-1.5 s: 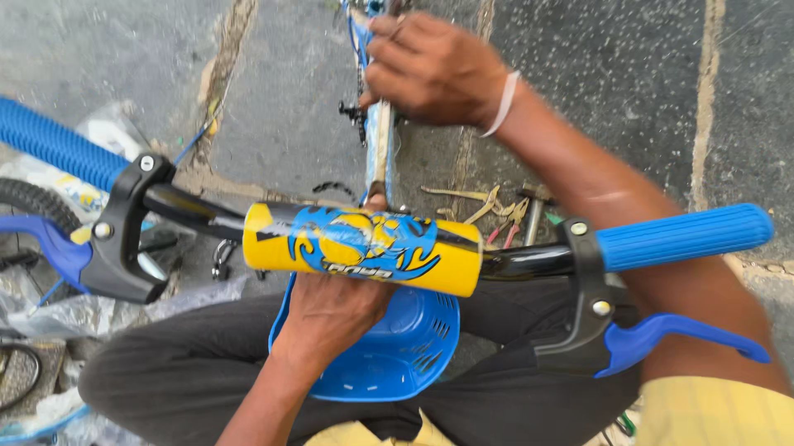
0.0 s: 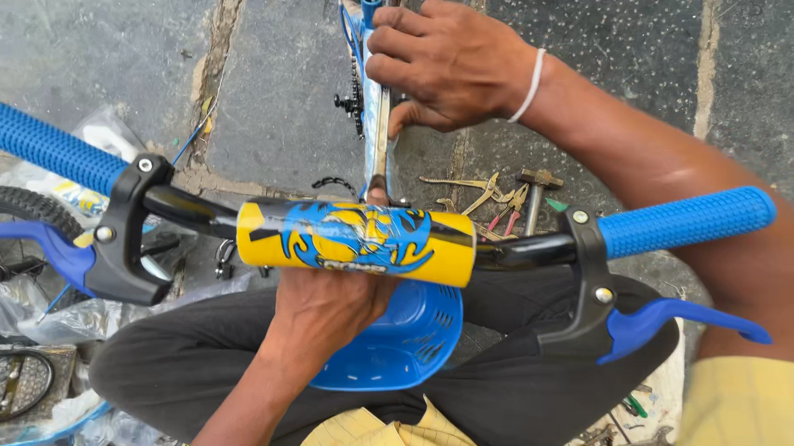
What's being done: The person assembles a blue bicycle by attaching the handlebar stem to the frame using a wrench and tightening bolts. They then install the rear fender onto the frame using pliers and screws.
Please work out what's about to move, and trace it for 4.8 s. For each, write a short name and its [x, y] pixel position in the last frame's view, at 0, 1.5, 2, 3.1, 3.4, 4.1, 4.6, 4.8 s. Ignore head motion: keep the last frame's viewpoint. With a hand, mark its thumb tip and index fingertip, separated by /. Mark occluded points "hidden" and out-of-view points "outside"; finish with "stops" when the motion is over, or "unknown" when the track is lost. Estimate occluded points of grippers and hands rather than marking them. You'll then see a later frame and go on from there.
blue children's bicycle: [376, 186] [400, 171] [380, 193] [407, 189] [385, 183] [386, 182] [381, 178] [387, 172]
long offset ring wrench: [385, 99] [426, 111] [421, 120] [360, 119] [387, 116] [426, 125] [511, 169] [451, 104]
left hand: [397, 261]/[385, 201] [406, 273]/[426, 226] [432, 303]/[402, 230] [422, 286]/[410, 223] [409, 275]/[419, 228] [434, 288]/[417, 227] [438, 290]/[403, 228] [437, 289]/[405, 215]
right hand: [386, 141]/[389, 75] [426, 158]/[432, 88] [418, 170]/[426, 109] [323, 109]/[335, 67] [366, 113]/[376, 78] [414, 156]/[456, 100] [508, 164]/[526, 144] [469, 89]/[466, 68]

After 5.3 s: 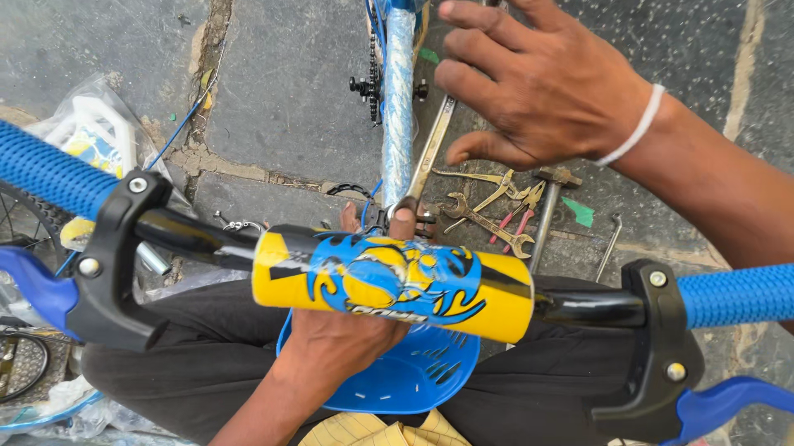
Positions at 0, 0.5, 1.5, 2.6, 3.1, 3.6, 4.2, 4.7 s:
blue children's bicycle: [397, 149] [393, 185] [411, 284] [411, 74] [493, 106] [576, 51] [538, 29] [538, 46]
long offset ring wrench: [449, 102] [442, 117] outside [509, 375] outside outside outside outside
left hand: [417, 279]/[430, 238] [428, 286]/[408, 219] [236, 435]/[225, 404] outside outside outside [417, 7]/[375, 39] [430, 8]/[391, 38]
right hand: [446, 156]/[462, 72] [431, 142]/[470, 91] outside/[747, 252] [586, 364]/[506, 249] outside unknown

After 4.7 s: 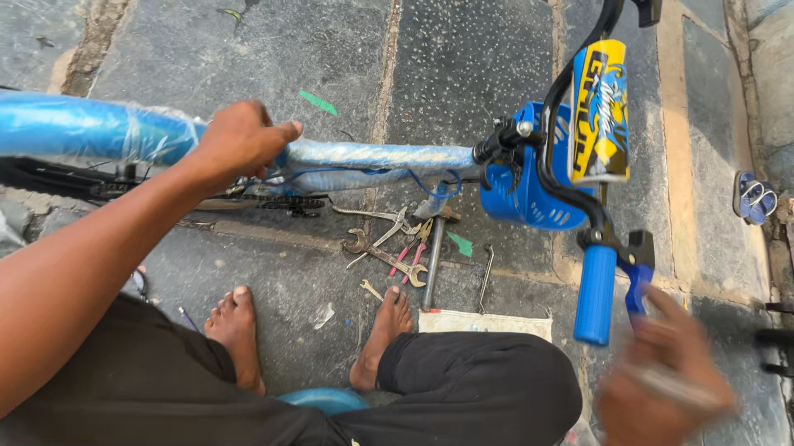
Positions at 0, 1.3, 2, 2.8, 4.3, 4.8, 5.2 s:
blue children's bicycle: [372, 156] [395, 156] [396, 151] [370, 137] [386, 143] [389, 149] [389, 149]
long offset ring wrench: [670, 387] [625, 292] [348, 267] [284, 26] [285, 332] stops
left hand: [295, 128]/[268, 145] [336, 138]/[311, 150] [312, 120]/[311, 134] [328, 155]/[304, 94] [314, 104]/[306, 121] [318, 113]/[309, 124] [310, 120]/[318, 123]
right hand: [620, 306]/[646, 294] [667, 244]/[634, 280] [345, 274]/[343, 265] [323, 84]/[327, 76] [332, 268]/[339, 262] [331, 155]/[310, 160] [330, 158]/[315, 163]

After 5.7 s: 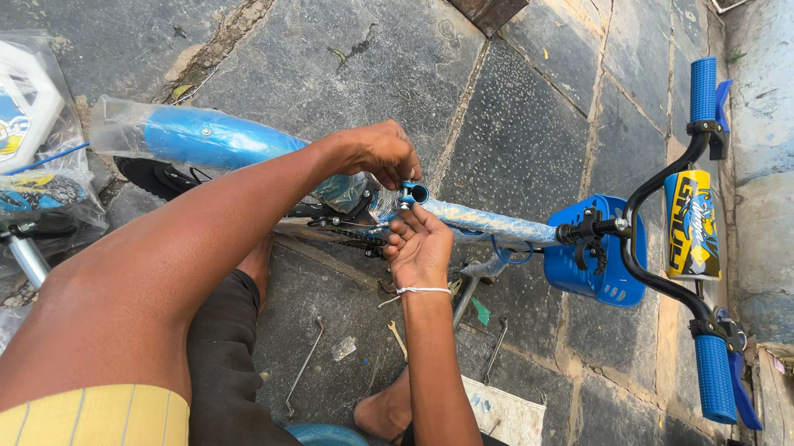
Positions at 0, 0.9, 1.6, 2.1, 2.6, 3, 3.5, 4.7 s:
silver bolt: [406, 197] [408, 197] [406, 199] [423, 230] [468, 289] [455, 321] [440, 312] [388, 295]
left hand: [408, 174]/[417, 174] [413, 174]/[419, 175] [412, 169]/[417, 174] [442, 139]/[432, 148] [494, 267]/[469, 282] [492, 308]/[467, 321] [495, 324]/[495, 301] [439, 297]/[454, 275]
right hand: [415, 208]/[404, 211] [413, 204]/[398, 206] [409, 206]/[406, 209] [422, 240]/[420, 234] [491, 305]/[501, 292] [490, 349]/[502, 335] [470, 335]/[471, 321] [393, 315]/[391, 309]

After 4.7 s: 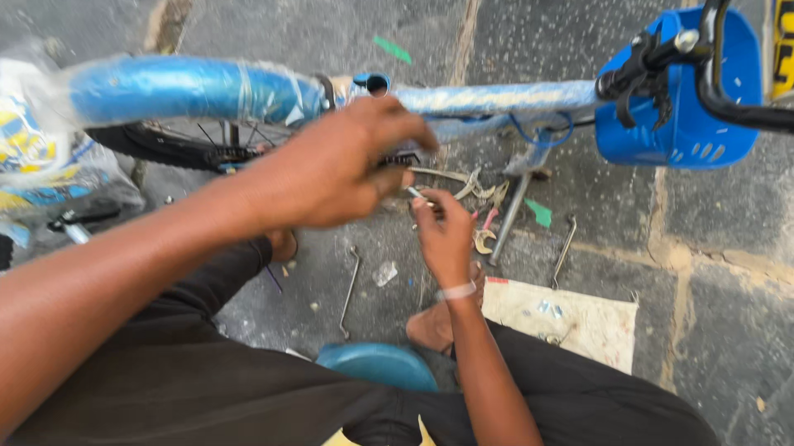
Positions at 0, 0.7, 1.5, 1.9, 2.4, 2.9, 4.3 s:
silver bolt: [419, 196] [397, 210] stops
small open-end wrench: hidden hidden [322, 159] [325, 152] [325, 154] [348, 152] [325, 150]
left hand: [405, 183]/[425, 151] [275, 105]/[264, 42] [297, 139]/[307, 74] [302, 136]/[317, 73] [301, 141]/[314, 81] [302, 133]/[316, 72] [315, 121]/[321, 81]
right hand: [418, 215]/[416, 210] [445, 255]/[450, 240] [318, 170]/[319, 167] [311, 152]/[317, 153] [317, 172]/[315, 177] [342, 157]/[344, 163] [305, 132]/[311, 116]

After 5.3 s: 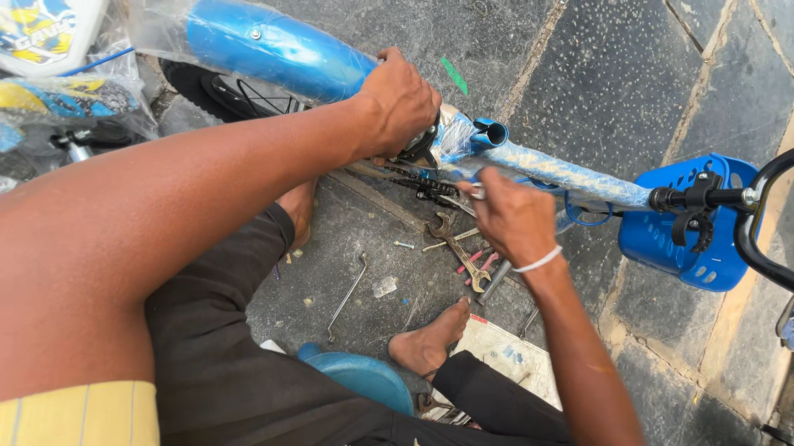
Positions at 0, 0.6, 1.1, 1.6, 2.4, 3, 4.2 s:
small open-end wrench: [476, 191] [458, 295] [460, 192] [462, 173] [460, 171] stops
right hand: [464, 185]/[489, 186] [467, 270]/[471, 237] [445, 174]/[451, 169] [451, 172]/[454, 165] [448, 167]/[452, 162] [450, 168]/[453, 163] [448, 156]/[458, 173]

